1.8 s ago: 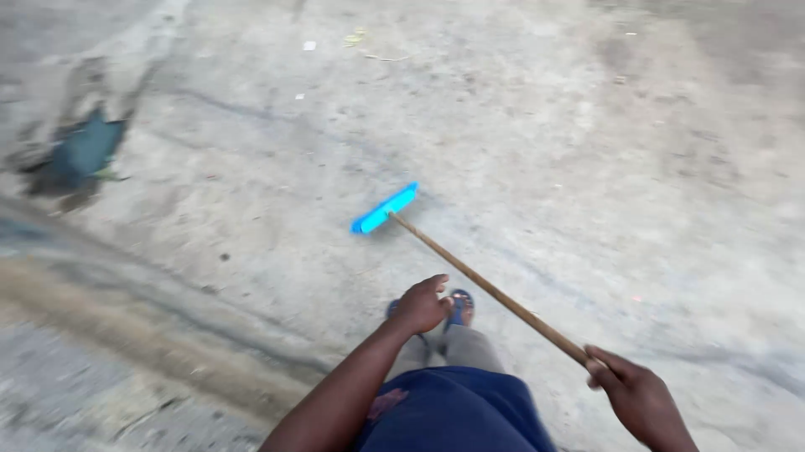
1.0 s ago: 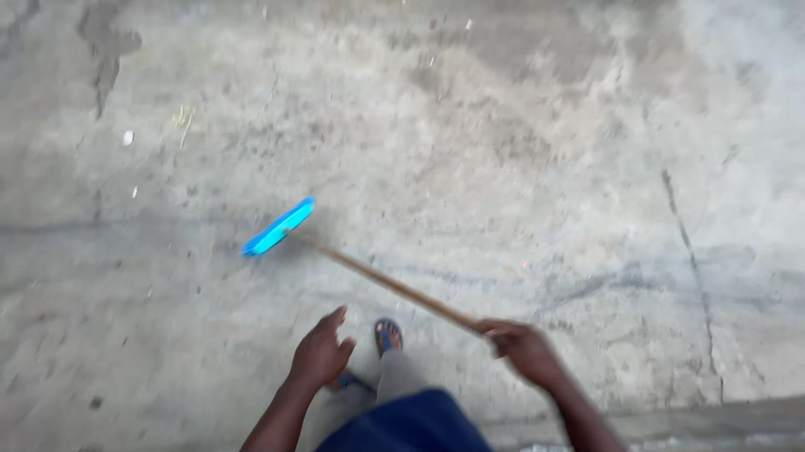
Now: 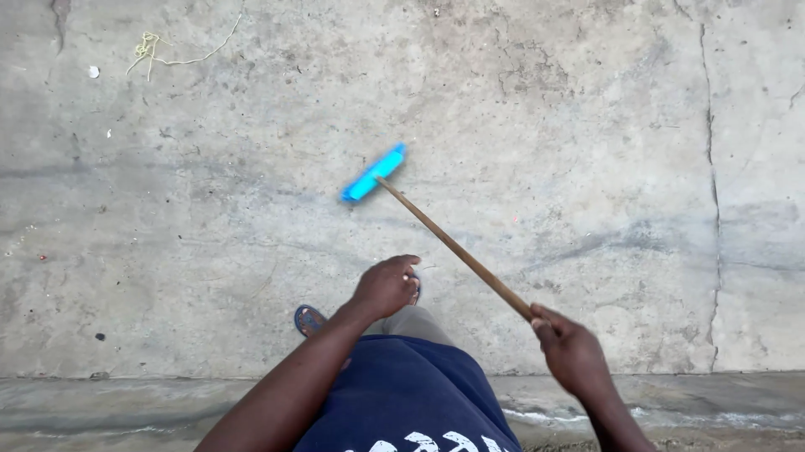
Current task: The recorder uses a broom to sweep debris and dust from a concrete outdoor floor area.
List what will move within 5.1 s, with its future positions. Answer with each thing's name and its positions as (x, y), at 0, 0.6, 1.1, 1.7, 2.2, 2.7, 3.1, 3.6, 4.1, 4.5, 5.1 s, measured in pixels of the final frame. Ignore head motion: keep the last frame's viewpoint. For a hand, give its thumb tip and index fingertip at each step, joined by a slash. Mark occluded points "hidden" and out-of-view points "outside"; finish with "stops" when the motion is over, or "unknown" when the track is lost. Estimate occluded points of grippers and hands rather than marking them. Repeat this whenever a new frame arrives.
blue broom with wooden handle: (440, 235) (410, 128) (386, 65) (603, 41) (542, 43) outside outside outside outside outside outside
left hand: (417, 283)/(416, 259) (438, 206)/(435, 162) (422, 159)/(417, 123) (563, 103)/(550, 72) (605, 87)/(606, 48) outside outside outside outside outside outside
right hand: (527, 316)/(524, 304) (479, 189)/(472, 185) (457, 84)/(450, 91) (706, 54)/(694, 56) (638, 83)/(630, 82) outside outside outside outside outside outside

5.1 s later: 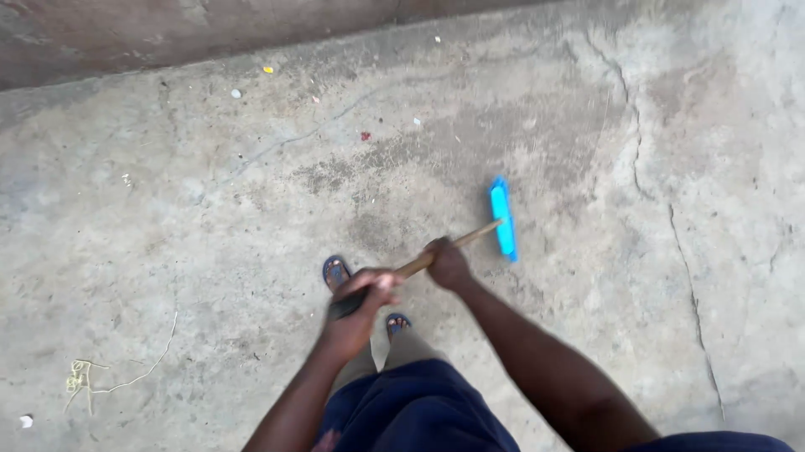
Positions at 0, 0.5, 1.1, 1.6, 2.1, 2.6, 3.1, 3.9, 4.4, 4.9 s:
blue broom with wooden handle: (459, 242) (240, 163) (349, 138) (511, 102) outside (462, 7) outside outside outside (179, 3)
left hand: (383, 285)/(393, 288) (214, 176)/(219, 198) (321, 136)/(322, 153) (450, 86)/(456, 91) outside outside outside outside outside outside/(50, 5)
right hand: (417, 258)/(421, 254) (220, 212)/(222, 195) (316, 183)/(317, 173) (469, 148)/(468, 141) (318, 53)/(312, 42) (414, 70)/(415, 70) (383, 42)/(381, 42) (303, 20)/(301, 15) (232, 66)/(227, 63) (213, 80)/(210, 79)

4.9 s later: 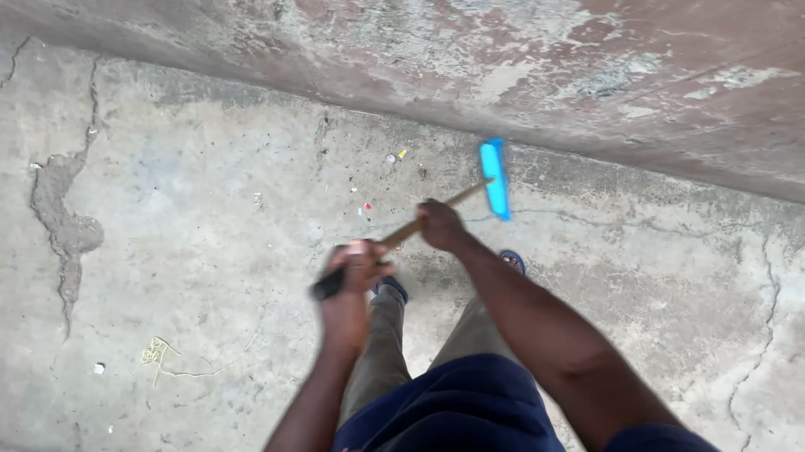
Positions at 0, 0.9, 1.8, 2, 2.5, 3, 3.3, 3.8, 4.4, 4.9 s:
blue broom with wooden handle: (450, 202) (224, 206) (328, 326) (356, 330) (210, 295) (252, 224) (322, 177) (142, 153) (153, 155) (139, 158)
left hand: (352, 251)/(370, 257) (100, 314)/(136, 314) outside outside/(230, 449) (63, 393)/(86, 393) (92, 305)/(110, 311) (183, 200)/(199, 202) outside outside outside
right hand: (420, 223)/(418, 223) (223, 241)/(221, 234) (292, 323)/(288, 319) (316, 318)/(312, 314) (219, 293)/(215, 289) (285, 234)/(282, 230) (332, 189)/(332, 188) (168, 194)/(162, 189) (194, 200)/(185, 194) (160, 185)/(159, 183)

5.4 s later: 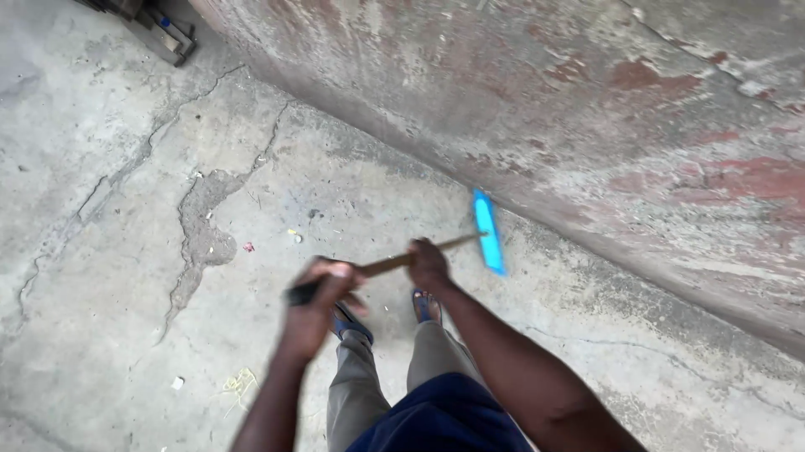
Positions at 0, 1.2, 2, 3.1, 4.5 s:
blue broom with wooden handle: (444, 245) (181, 230) (132, 171) (253, 358) (287, 379)
left hand: (339, 269)/(347, 276) (59, 284)/(72, 306) (13, 231)/(34, 251) (251, 281)/(259, 286) (284, 317)/(288, 328)
right hand: (410, 256)/(406, 254) (204, 254)/(200, 249) (182, 205)/(178, 201) (153, 312)/(166, 306) (122, 317)/(158, 311)

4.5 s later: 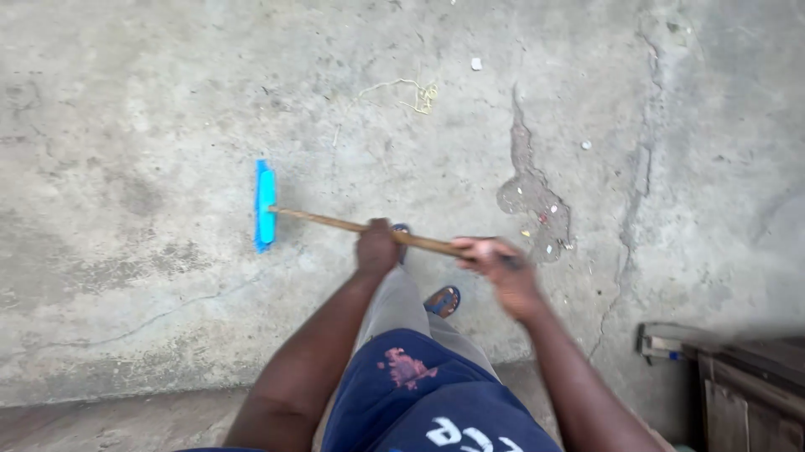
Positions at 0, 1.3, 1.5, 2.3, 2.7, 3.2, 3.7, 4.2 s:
blue broom with wooden handle: (347, 225) (206, 80) (251, 57) (352, 4) outside outside outside outside
left hand: (396, 240)/(387, 232) (266, 121)/(255, 113) (325, 94)/(319, 98) (424, 62)/(416, 64) outside outside outside outside
right hand: (486, 249)/(468, 254) (283, 63)/(280, 75) (347, 23)/(344, 30) outside outside outside outside outside

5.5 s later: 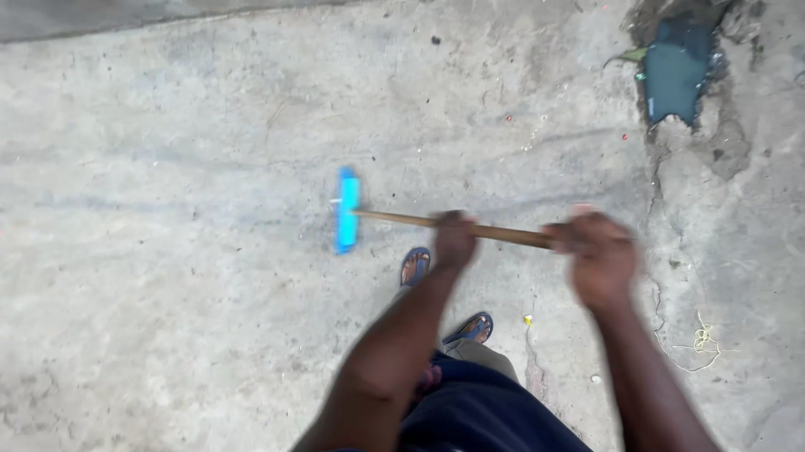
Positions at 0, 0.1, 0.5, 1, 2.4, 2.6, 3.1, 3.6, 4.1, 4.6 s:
blue broom with wooden handle: (423, 221) (495, 197) (447, 181) (614, 154) outside (652, 36) outside outside (653, 1) outside
left hand: (477, 224)/(471, 223) (546, 214)/(541, 212) (497, 199)/(489, 192) (629, 198)/(630, 188) (573, 47)/(566, 44) (635, 120)/(629, 117) (696, 40)/(700, 37) (792, 172)/(791, 168) (617, 80)/(613, 71) (800, 230)/(788, 227)
right hand: (590, 216)/(587, 240) (678, 198)/(668, 249) (641, 189)/(617, 213) outside (728, 12)/(692, 30) outside outside outside (774, 94)/(743, 95) outside

